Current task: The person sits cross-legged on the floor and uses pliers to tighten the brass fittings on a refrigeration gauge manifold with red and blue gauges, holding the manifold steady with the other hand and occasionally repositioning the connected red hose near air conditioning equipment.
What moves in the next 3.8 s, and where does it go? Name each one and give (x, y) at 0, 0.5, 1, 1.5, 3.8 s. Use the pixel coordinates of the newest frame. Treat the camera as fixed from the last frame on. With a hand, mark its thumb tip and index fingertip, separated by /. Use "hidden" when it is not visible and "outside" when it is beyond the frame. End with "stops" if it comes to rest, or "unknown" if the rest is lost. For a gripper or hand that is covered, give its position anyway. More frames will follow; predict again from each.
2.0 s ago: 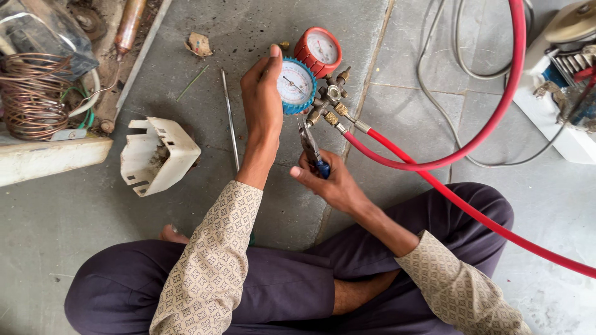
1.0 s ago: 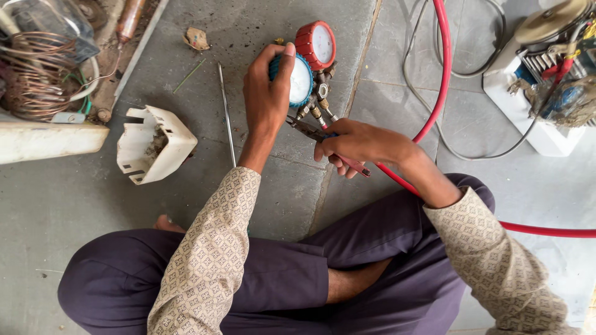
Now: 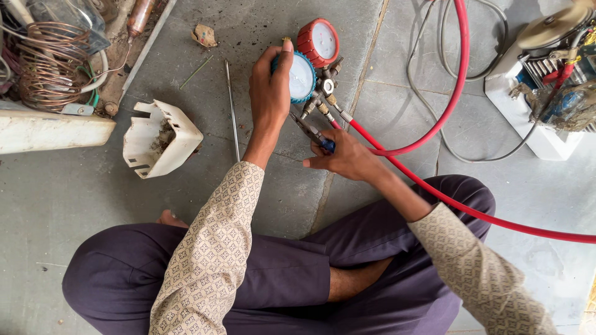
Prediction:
left hand: (287, 44)/(292, 63) (293, 44)/(295, 60) (302, 45)/(298, 61) (288, 43)/(292, 65) unknown
right hand: (303, 164)/(329, 158) (317, 158)/(315, 156) (329, 146)/(334, 151) (309, 152)/(325, 142) unknown

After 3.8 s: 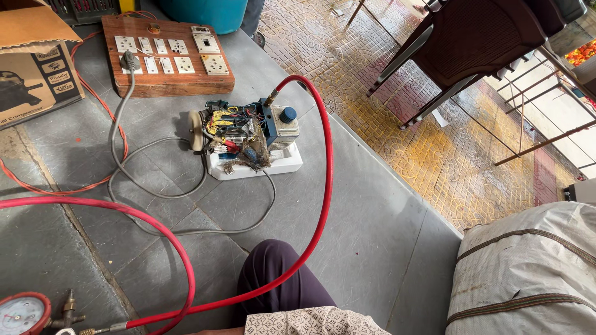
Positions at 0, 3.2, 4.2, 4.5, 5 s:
gauge manifold with red and blue gauges: hidden outside (60, 316) stops

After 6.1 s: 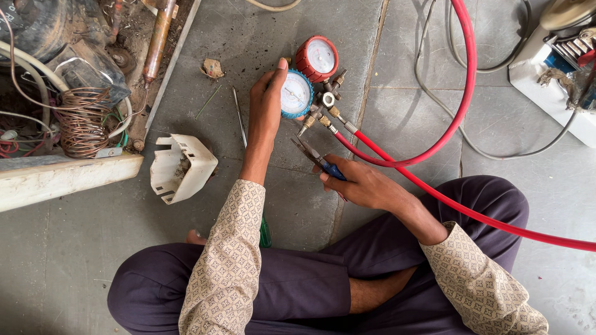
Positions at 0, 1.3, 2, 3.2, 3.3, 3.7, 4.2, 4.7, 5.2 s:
right hand: (321, 177)/(324, 169) (309, 178)/(325, 174) (301, 183)/(318, 180) (304, 167)/(312, 169) (301, 166)/(308, 178) (313, 161)/(320, 173) (318, 176)/(307, 177) (328, 152)/(310, 159) (322, 167)/(307, 168)

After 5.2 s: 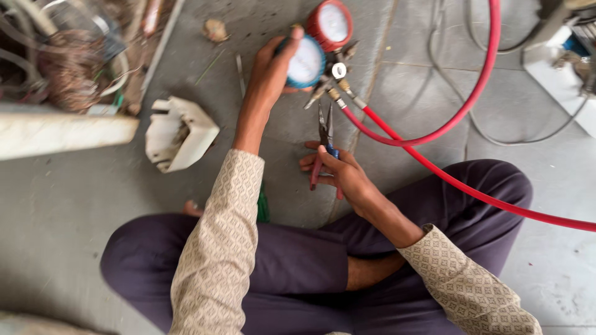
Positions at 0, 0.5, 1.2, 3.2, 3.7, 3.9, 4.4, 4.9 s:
pliers with blue and red handles: (327, 147) (329, 132) (335, 119) hidden (323, 134) (321, 138) (319, 141) (326, 139)
long screwdriver with green handle: (244, 95) (252, 152) (239, 129) (240, 100) (236, 109) (238, 114) stops
left hand: (298, 29)/(302, 46) (263, 142)/(242, 154) (265, 106)/(247, 95) (270, 99)/(233, 87) (257, 92)/(231, 83) (260, 103)/(236, 92) (295, 62)/(286, 49) (286, 59)/(285, 39)
right hand: (324, 145)/(308, 146) (326, 126)/(309, 131) (326, 111)/(310, 118) unknown

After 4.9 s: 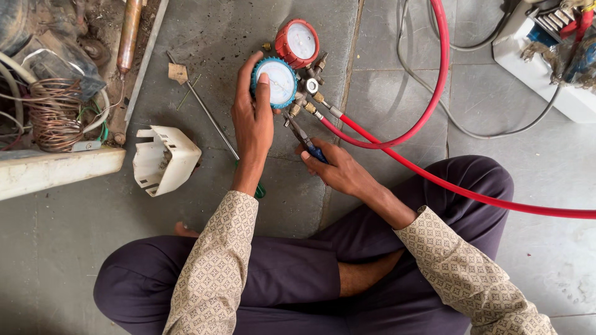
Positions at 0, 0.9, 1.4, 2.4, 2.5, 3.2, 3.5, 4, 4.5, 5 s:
pliers with blue and red handles: (311, 148) (308, 151) (313, 154) (304, 158) (305, 160) (323, 145) (325, 139) (326, 133) stops
left hand: (262, 77)/(259, 58) (245, 77)/(260, 61) (252, 77)/(261, 62) (249, 75)/(262, 73) (252, 75)/(262, 72) (268, 69)/(268, 64) (272, 66)/(272, 60) (267, 62)/(271, 56) (265, 63)/(270, 62) (263, 62)/(266, 64)
right hand: (303, 154)/(302, 154) (299, 155)/(303, 159) (306, 162)/(308, 152) (293, 160)/(302, 174) (293, 160)/(303, 174) (312, 151)/(324, 162) (316, 145)/(321, 147) (315, 142)/(325, 146) (311, 141)/(323, 146) (308, 143)/(326, 156)

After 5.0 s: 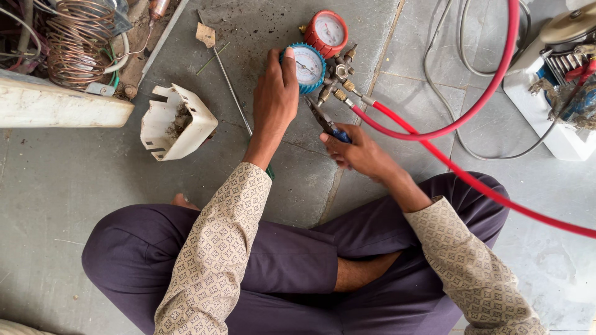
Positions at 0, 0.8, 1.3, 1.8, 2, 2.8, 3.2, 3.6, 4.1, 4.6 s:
gauge manifold with red and blue gauges: (322, 61) (328, 63) (325, 62) (329, 64) (332, 63) (338, 62) (337, 61) (336, 63) (340, 61) (341, 59)
pliers with blue and red handles: (333, 129) (340, 133) (338, 129) (331, 136) (342, 135) (357, 113) (353, 122) (349, 127) (354, 113) (353, 106)
left hand: (292, 46)/(291, 49) (298, 54)/(294, 52) (293, 49)/(294, 53) (298, 50)/(297, 53) (301, 52)/(298, 50) (314, 53)/(305, 49) (309, 48)/(302, 47) (311, 50)/(302, 43) (316, 52)/(307, 44) (318, 51)/(310, 42)
right hand: (319, 136)/(333, 152) (331, 137)/(339, 151) (319, 140)/(339, 152) (318, 139)/(320, 152) (332, 143)/(331, 148) (348, 127)/(367, 135) (342, 134)/(358, 144) (336, 133)/(345, 148) (342, 122)/(368, 134) (340, 117)/(374, 123)

